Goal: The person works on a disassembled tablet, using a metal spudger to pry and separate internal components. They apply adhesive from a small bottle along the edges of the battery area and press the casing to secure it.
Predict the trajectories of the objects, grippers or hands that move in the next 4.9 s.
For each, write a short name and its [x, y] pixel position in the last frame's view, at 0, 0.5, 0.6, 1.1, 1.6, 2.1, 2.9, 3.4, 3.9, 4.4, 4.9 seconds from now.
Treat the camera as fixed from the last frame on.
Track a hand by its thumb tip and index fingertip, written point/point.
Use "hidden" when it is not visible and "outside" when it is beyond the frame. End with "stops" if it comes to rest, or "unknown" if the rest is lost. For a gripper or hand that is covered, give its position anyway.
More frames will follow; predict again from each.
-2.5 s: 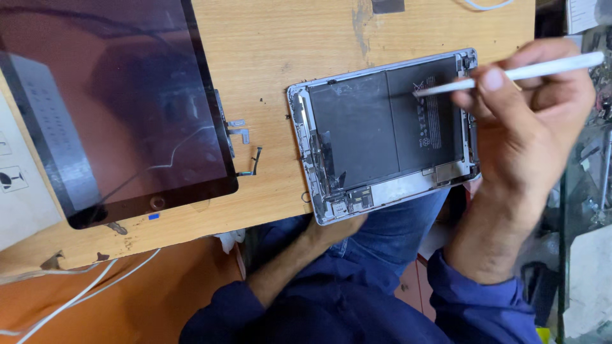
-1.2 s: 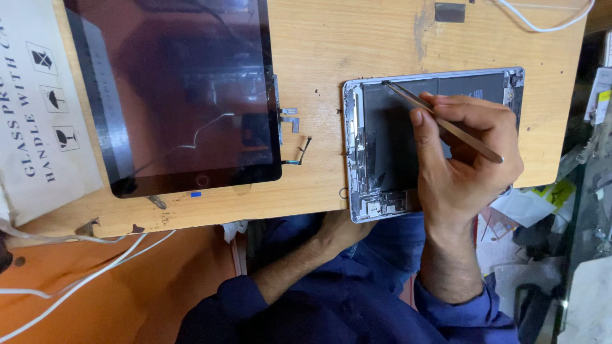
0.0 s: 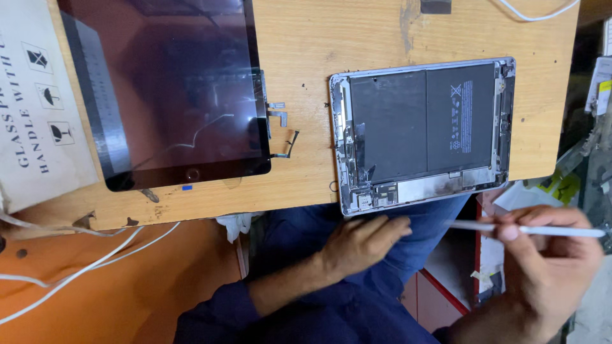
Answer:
metal tweezers: [526, 229] [464, 88] [454, 84] [474, 115] [444, 75] [484, 135] [479, 117] [421, 68] [476, 84] [474, 230] [491, 99]
left hand: [405, 231]/[405, 219] [369, 197]/[376, 185] [372, 198]/[376, 185] [398, 234]/[401, 218] [413, 264]/[413, 245] [404, 247]/[405, 226] [376, 189]/[375, 172] [372, 184]/[370, 173] [381, 211]/[381, 197] [414, 251]/[407, 229] [370, 187]/[375, 173]
right hand: [503, 221]/[524, 227] [440, 83]/[470, 79] [439, 80]/[465, 76] [465, 105]/[486, 105] [432, 72]/[454, 64] [477, 134]/[493, 140] [469, 117]/[502, 109] [394, 69]/[427, 56] [465, 91]/[491, 87] [472, 229]/[483, 228] [469, 111]/[508, 96]

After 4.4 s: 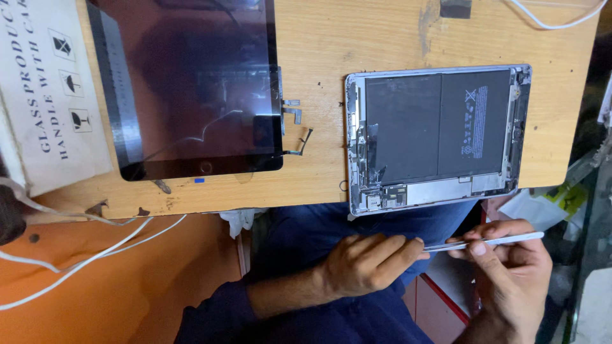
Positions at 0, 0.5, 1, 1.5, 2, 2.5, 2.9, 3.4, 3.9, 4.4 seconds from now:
metal tweezers: [483, 243] [512, 114] [411, 59] [464, 44] [530, 275] outside [583, 232] [432, 247] [486, 177] outside
open tablet body with exposed battery: [436, 139] [436, 139] [436, 139] [436, 139] [436, 139] [436, 139] [436, 139] [440, 149] [446, 173] [451, 141]
left hand: [423, 261]/[417, 238] [377, 194]/[383, 180] [384, 187]/[381, 174] [382, 189]/[384, 174] [472, 277]/[474, 249] [474, 310]/[465, 300] [441, 291]/[462, 285] [439, 171]/[444, 111] [434, 311]/[436, 247] [467, 222]/[472, 194]
right hand: [482, 243]/[493, 242] [489, 124]/[530, 111] [381, 75]/[412, 46] [440, 78]/[476, 51] [528, 271]/[545, 273] [609, 325]/outside [582, 239]/[590, 235] [414, 239]/[430, 216] [474, 183]/[480, 148] outside

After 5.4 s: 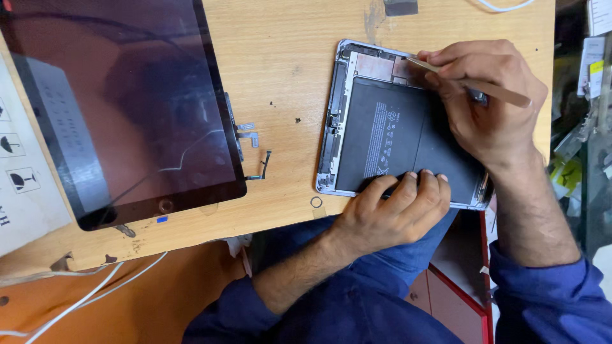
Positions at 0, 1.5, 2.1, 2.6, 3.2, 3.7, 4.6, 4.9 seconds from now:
metal tweezers: [469, 81] [507, 273] [569, 121] [565, 99] [580, 148] [527, 229] [509, 114] [501, 116]
left hand: [438, 190]/[439, 176] [448, 263]/[432, 254] [362, 193]/[360, 186] [361, 188]/[361, 180] [403, 221]/[399, 211] [428, 241]/[422, 227] unknown
right hand: [435, 67]/[454, 69] [480, 269]/[508, 266] [533, 114]/[563, 113] [527, 87]/[551, 83] [559, 145]/[567, 151] [498, 229]/[510, 225] [480, 95]/[499, 99] [470, 90]/[489, 94]

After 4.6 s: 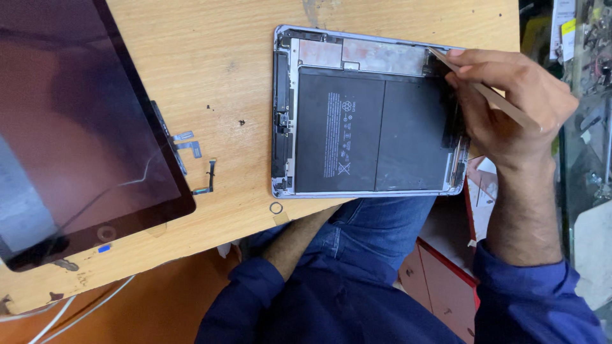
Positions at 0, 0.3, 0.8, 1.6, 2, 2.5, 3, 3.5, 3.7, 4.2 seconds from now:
metal tweezers: [484, 90] [474, 93] [456, 104] [491, 67] [483, 62] [595, 96] [460, 229] [504, 228] [532, 230] [553, 189]
right hand: [451, 71]/[470, 74] [439, 67]/[458, 70] [430, 77]/[447, 84] [456, 47]/[488, 55] [452, 37]/[484, 42] [545, 74]/[565, 94] [438, 226]/[448, 224] [489, 223]/[491, 225] [516, 219]/[516, 228] [561, 201]/[538, 193]

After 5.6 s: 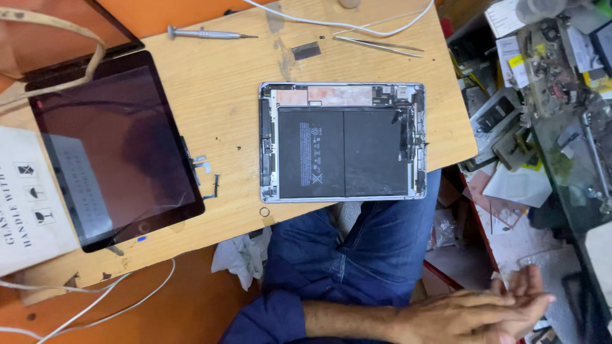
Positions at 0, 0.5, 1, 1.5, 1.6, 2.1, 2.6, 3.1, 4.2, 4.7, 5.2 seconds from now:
open tablet body with exposed battery: [342, 142] [342, 142] [350, 159] [370, 161] [365, 161] [353, 176] [360, 174] [358, 173] stops
small bottle with green nozzle: [349, 3] [349, 3] [349, 3] [349, 3] [349, 3] [349, 3] outside [382, 115] [390, 98] [411, 87] [420, 84]
left hand: [501, 339]/[525, 308] [442, 256]/[442, 245] [331, 251]/[332, 246] [303, 252]/[302, 244] [306, 256]/[303, 247] [328, 224]/[348, 200] [343, 217]/[357, 197] [345, 214]/[353, 197] stops
right hand: [550, 295]/[531, 265] [450, 243]/[461, 238] [327, 232]/[313, 212] [407, 226]/[377, 215] [410, 227]/[378, 216] [429, 148]/[410, 149] outside [381, 130]/[384, 98] [395, 109]/[394, 86] [421, 103]/[419, 77] [431, 103]/[431, 80]

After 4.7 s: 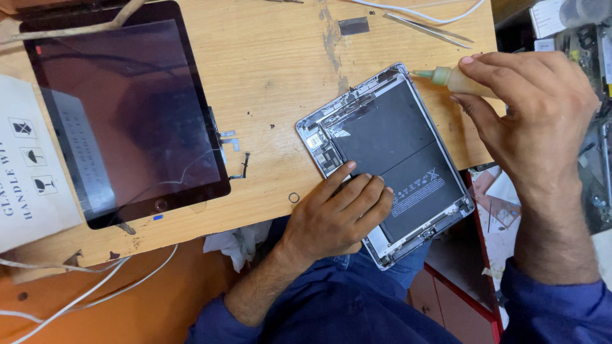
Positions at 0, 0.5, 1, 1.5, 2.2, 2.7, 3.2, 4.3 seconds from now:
open tablet body with exposed battery: [384, 165] [383, 165] [390, 168] [384, 165] [387, 166] [398, 162] [394, 159] [384, 155]
small bottle with green nozzle: [464, 81] [474, 80] [497, 50] outside outside outside outside hidden
small dark razor blade: [353, 26] [353, 26] [353, 26] [353, 26] [352, 17] [418, 49] [414, 69] [384, 59]
left hand: [377, 207]/[386, 192] [377, 207]/[384, 191] [374, 208]/[388, 191] [366, 206]/[385, 185] [363, 206]/[384, 185] [386, 207]/[403, 184] [398, 212]/[420, 183] [400, 205]/[410, 188]
right hand: [468, 100]/[475, 72] [479, 100]/[487, 77] [479, 65]/[511, 24] outside [353, 25]/[357, 9] [422, 65]/[437, 36] [416, 78]/[425, 60] [384, 64]/[392, 56]

